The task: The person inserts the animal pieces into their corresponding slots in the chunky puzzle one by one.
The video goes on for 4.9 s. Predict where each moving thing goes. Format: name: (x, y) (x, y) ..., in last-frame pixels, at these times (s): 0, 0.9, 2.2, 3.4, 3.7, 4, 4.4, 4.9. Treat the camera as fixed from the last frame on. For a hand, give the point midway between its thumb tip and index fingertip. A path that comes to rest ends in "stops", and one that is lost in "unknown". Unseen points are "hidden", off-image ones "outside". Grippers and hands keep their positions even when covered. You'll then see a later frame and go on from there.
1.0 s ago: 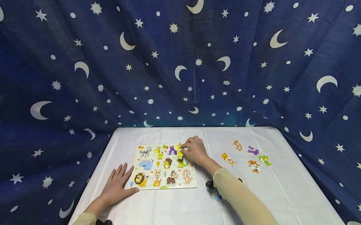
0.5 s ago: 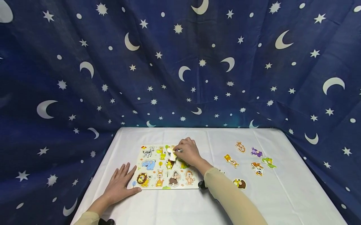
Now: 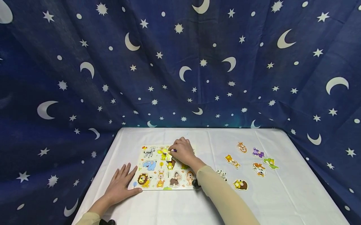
right hand: (169, 153) (164, 151) (163, 152) (172, 146) (179, 144) (193, 140) (207, 138) (219, 140)

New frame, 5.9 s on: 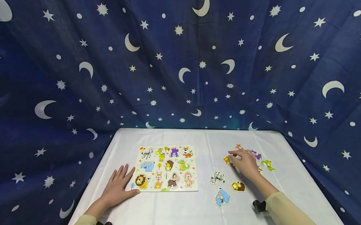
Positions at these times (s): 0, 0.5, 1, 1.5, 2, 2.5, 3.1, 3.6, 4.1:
right hand: (231, 155) (230, 160) (233, 163) (234, 164) (234, 165) (234, 163) (228, 162) stops

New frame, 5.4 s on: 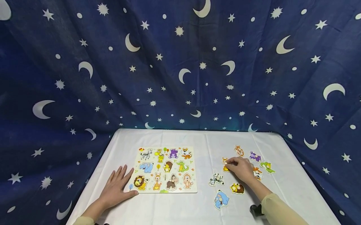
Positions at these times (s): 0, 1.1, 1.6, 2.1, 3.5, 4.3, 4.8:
orange kangaroo puzzle piece: (226, 164) (225, 161) (215, 160) (203, 161) (163, 179) (158, 182) (158, 182)
right hand: (229, 165) (228, 160) (218, 160) (204, 162) (164, 178) (159, 182) (158, 182)

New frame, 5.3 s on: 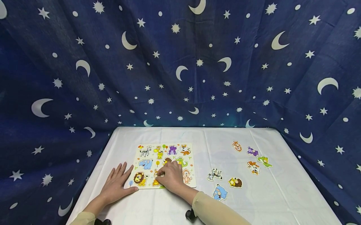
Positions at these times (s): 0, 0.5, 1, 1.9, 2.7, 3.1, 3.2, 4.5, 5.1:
right hand: (157, 178) (157, 178) (157, 179) (161, 173) (194, 158) (211, 154) (212, 154) (218, 174) (218, 175)

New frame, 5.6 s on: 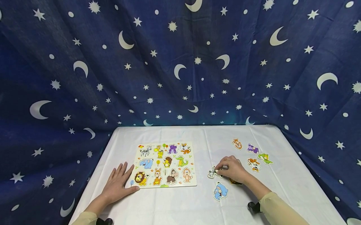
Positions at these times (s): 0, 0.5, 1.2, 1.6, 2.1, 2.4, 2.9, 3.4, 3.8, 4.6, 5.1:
black and white zebra puzzle piece: (214, 172) (217, 163) (222, 162) (221, 161) (222, 161) (222, 161) (221, 161) (222, 161) (221, 161) (212, 155) (203, 151)
right hand: (218, 172) (222, 164) (225, 163) (225, 164) (225, 163) (225, 163) (224, 163) (224, 163) (224, 162) (215, 156) (205, 152)

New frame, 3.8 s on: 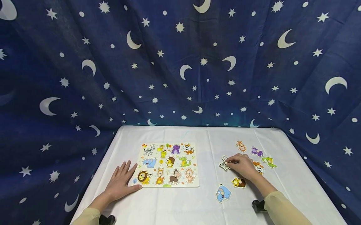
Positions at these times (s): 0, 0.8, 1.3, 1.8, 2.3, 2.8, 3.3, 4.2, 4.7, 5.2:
black and white zebra puzzle piece: (225, 163) (216, 157) (206, 153) (188, 152) (171, 151) (163, 151) (154, 151) (150, 152) stops
right hand: (228, 164) (218, 158) (208, 153) (189, 152) (172, 151) (163, 150) (155, 151) (152, 153) (152, 152) (150, 151)

